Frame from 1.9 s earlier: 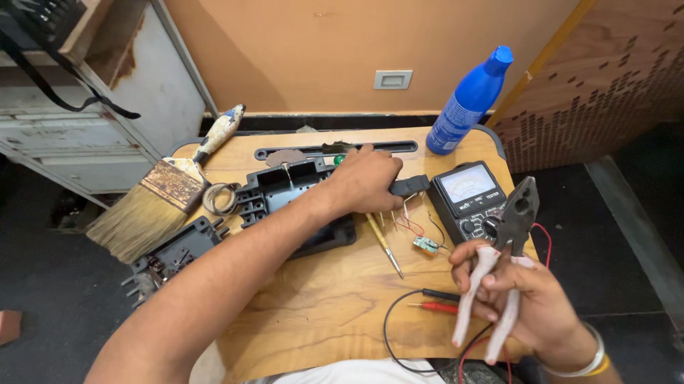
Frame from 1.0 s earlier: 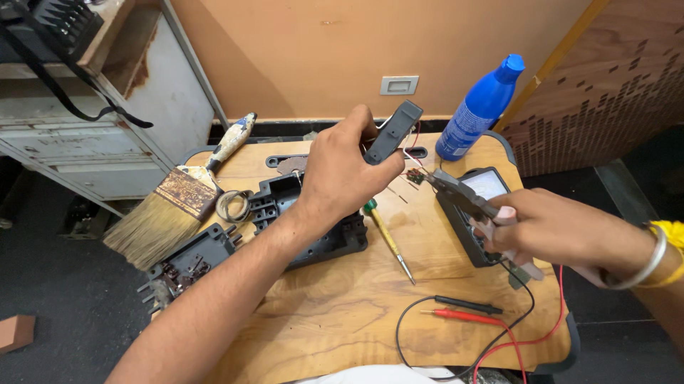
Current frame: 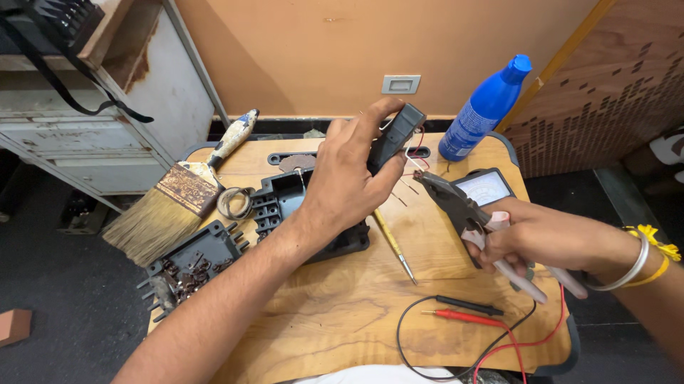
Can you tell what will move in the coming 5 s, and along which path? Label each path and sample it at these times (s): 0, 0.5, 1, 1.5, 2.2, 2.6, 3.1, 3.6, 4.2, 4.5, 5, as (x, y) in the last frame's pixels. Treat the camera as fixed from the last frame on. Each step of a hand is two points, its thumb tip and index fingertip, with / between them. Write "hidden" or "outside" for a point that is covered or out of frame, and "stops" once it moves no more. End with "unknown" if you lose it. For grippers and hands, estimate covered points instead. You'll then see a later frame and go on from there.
pliers with pink handles: (479, 224) (482, 225) (490, 220) (491, 169) (530, 201) (496, 183) (481, 183) (486, 178) (483, 202) (530, 165) (518, 144)
black coil module with wires: (395, 139) (398, 144) (397, 130) (362, 107) (312, 75) (336, 94) (351, 112) (360, 118) (346, 79) (307, 75) (389, 218)
left hand: (400, 157)/(398, 101) (400, 163)/(398, 109) (420, 159)/(421, 154) (392, 157)/(396, 157) (347, 100)/(350, 104) (374, 133)/(372, 131) (389, 150)/(383, 155) (397, 154)/(385, 165) (380, 135)/(370, 132) (342, 110)/(342, 102) (409, 165)/(404, 173)
right hand: (481, 252)/(475, 251) (488, 253)/(478, 254) (491, 247)/(501, 250) (502, 218)/(512, 219) (535, 232)/(541, 213) (509, 207)/(513, 194) (493, 196)/(487, 174) (495, 188)/(498, 172) (495, 239)/(500, 238) (540, 180)/(549, 170) (532, 142)/(532, 115)

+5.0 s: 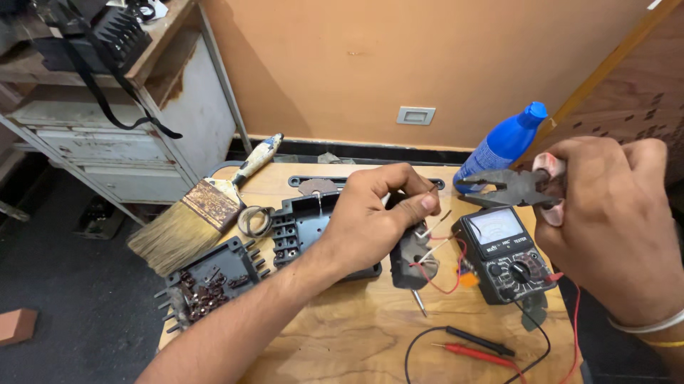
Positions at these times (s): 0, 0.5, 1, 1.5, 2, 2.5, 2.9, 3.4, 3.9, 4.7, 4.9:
pliers with pink handles: (540, 189) (510, 214) (660, 159) (497, 248) (558, 225) (502, 254) (512, 248) (513, 240) (514, 229) (527, 237) (526, 239)
black coil module with wires: (409, 251) (418, 271) (382, 307) (399, 308) (407, 304) (425, 309) (402, 332) (359, 337) (386, 334) (397, 354) (400, 352)
left hand: (432, 201)/(426, 208) (453, 218)/(449, 222) (433, 262)/(423, 269) (444, 254)/(438, 265) (429, 246)/(427, 253) (445, 248)/(440, 248) (449, 285)/(443, 286) (409, 296)/(404, 300) (430, 289)/(424, 296) (436, 299)/(426, 304) (438, 298)/(430, 302)
right hand: (553, 188)/(554, 162) (521, 222)/(516, 200) (600, 178)/(590, 164) (508, 265)/(487, 227) (556, 235)/(557, 212) (505, 272)/(506, 235) (516, 240)/(504, 218) (552, 213)/(553, 183) (520, 221)/(507, 164) (530, 220)/(530, 184) (528, 216)/(534, 192)

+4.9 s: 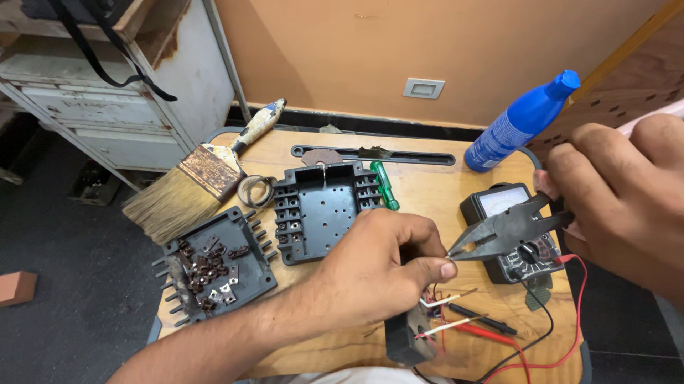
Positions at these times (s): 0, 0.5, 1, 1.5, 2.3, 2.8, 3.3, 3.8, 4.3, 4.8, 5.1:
pliers with pink handles: (545, 214) (533, 263) (644, 191) (554, 218) (541, 221) (620, 196) (517, 228) (551, 211) (570, 233) (578, 226) (557, 216)
black coil module with wires: (410, 326) (405, 208) (350, 286) (384, 305) (402, 317) (372, 295) (414, 278) (435, 254) (443, 242) (444, 240) (427, 226)
left hand: (452, 273)/(443, 277) (429, 255)/(418, 248) (397, 251)/(389, 254) (423, 251)/(414, 256) (404, 275)/(425, 252) (375, 234)/(372, 239) (427, 219)/(415, 226) (429, 210)/(417, 212) (452, 226)/(456, 211) (455, 235)/(456, 224) (445, 224)/(438, 215)
right hand: (549, 191)/(558, 165) (552, 289)/(546, 280) (602, 208)/(604, 182) (581, 231)/(562, 177) (562, 227)/(543, 198) (589, 216)/(589, 193) (475, 251)/(471, 243) (476, 236)/(493, 221) (481, 232)/(498, 224) (500, 225)/(512, 216) (534, 228)/(537, 215)

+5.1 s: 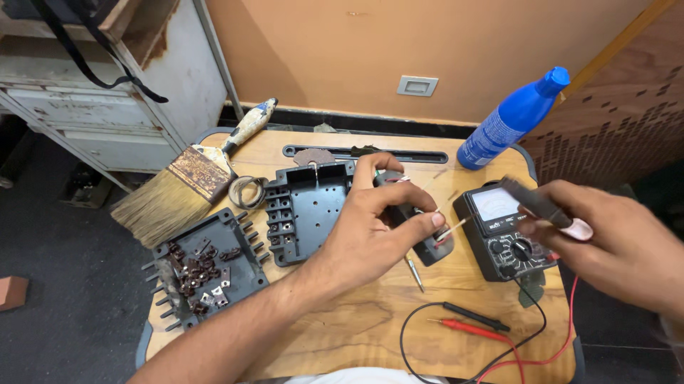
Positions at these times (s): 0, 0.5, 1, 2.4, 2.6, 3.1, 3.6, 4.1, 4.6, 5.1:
pliers with pink handles: (550, 211) (545, 219) (544, 218) (563, 209) (525, 225) (517, 230) (604, 199) (521, 239) (511, 237) (514, 244)
black coil module with wires: (417, 224) (408, 188) (423, 189) (370, 189) (387, 207) (393, 216) (297, 200) (367, 233) (376, 232) (382, 232)
left hand: (435, 222)/(428, 212) (435, 219)/(432, 210) (433, 224)/(435, 209) (389, 222)/(385, 213) (403, 240)/(401, 224) (397, 253)/(399, 237) (342, 239)/(335, 225) (392, 248)/(388, 248) (396, 257)/(389, 252) (397, 257)/(392, 252)
right hand: (527, 223)/(531, 211) (548, 234)/(545, 205) (568, 230)/(564, 211) (589, 219)/(577, 186) (541, 234)/(534, 206) (546, 235)/(533, 214) (597, 216)/(599, 208) (536, 248)/(526, 226) (530, 243)/(526, 227) (538, 247)/(529, 232)

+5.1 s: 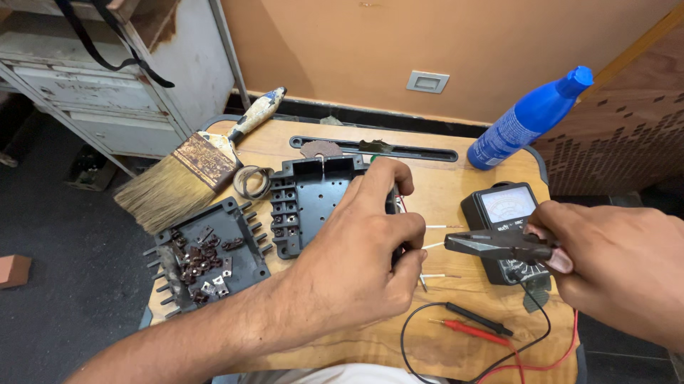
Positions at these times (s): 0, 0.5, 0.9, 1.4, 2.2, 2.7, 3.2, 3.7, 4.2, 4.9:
pliers with pink handles: (529, 247) (544, 249) (556, 251) (552, 205) (576, 226) (565, 247) (582, 262) (601, 230) (546, 251) (633, 207)
black coil module with wires: (398, 229) (329, 191) (358, 244) (395, 284) (395, 258) (388, 251) (360, 288) (355, 273) (372, 274) (346, 264)
left hand: (413, 256)/(408, 251) (354, 233)/(342, 231) (385, 247)/(376, 245) (412, 249)/(413, 251) (435, 285)/(429, 273) (420, 295)/(412, 286) (389, 335)/(379, 321) (390, 285)/(377, 285) (409, 309)/(405, 292) (373, 298)/(365, 293)
right hand: (555, 252)/(546, 236) (595, 246)/(590, 230) (532, 267)/(523, 244) (557, 222)/(547, 163) (558, 210)/(578, 166) (574, 225)/(570, 194) (575, 261)/(569, 220) (587, 227)/(593, 190) (541, 242)/(543, 206) (571, 257)/(571, 215)

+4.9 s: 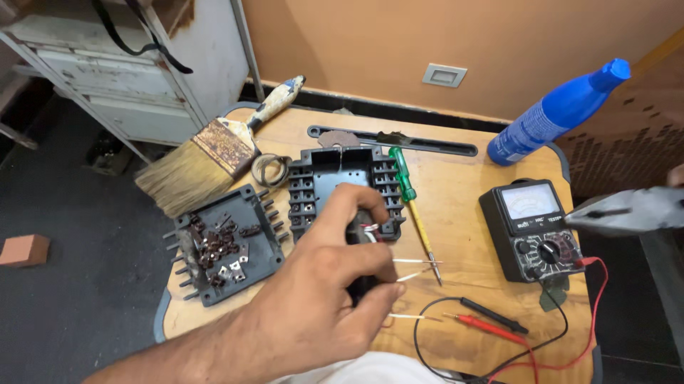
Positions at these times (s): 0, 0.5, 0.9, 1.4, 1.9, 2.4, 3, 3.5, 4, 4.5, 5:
pliers with pink handles: (657, 208) (572, 251) (574, 263) (590, 313) (654, 225) (608, 270) (581, 247) (582, 261) (572, 231) (623, 269) (636, 257)
black coil module with wires: (364, 258) (387, 266) (393, 279) (422, 341) (358, 262) (396, 302) (400, 306) (408, 283) (438, 265) (429, 286) (420, 310)
left hand: (391, 293)/(383, 288) (418, 309)/(413, 297) (423, 318)/(414, 312) (415, 305)/(440, 331) (392, 288)/(385, 278) (424, 284)/(423, 282) (427, 290)/(424, 289) (440, 271)/(434, 271) (481, 257)/(472, 252) (456, 323)/(433, 320) (459, 301)/(437, 309)
right hand: (590, 258)/(591, 215) (559, 240)/(574, 203) (565, 275)/(570, 219) (582, 316)/(555, 284) (619, 252)/(619, 208) (615, 279)/(613, 200) (565, 231)/(589, 188) (575, 258)/(589, 211) (608, 244)/(591, 200) (636, 277)/(617, 234) (646, 252)/(648, 210)

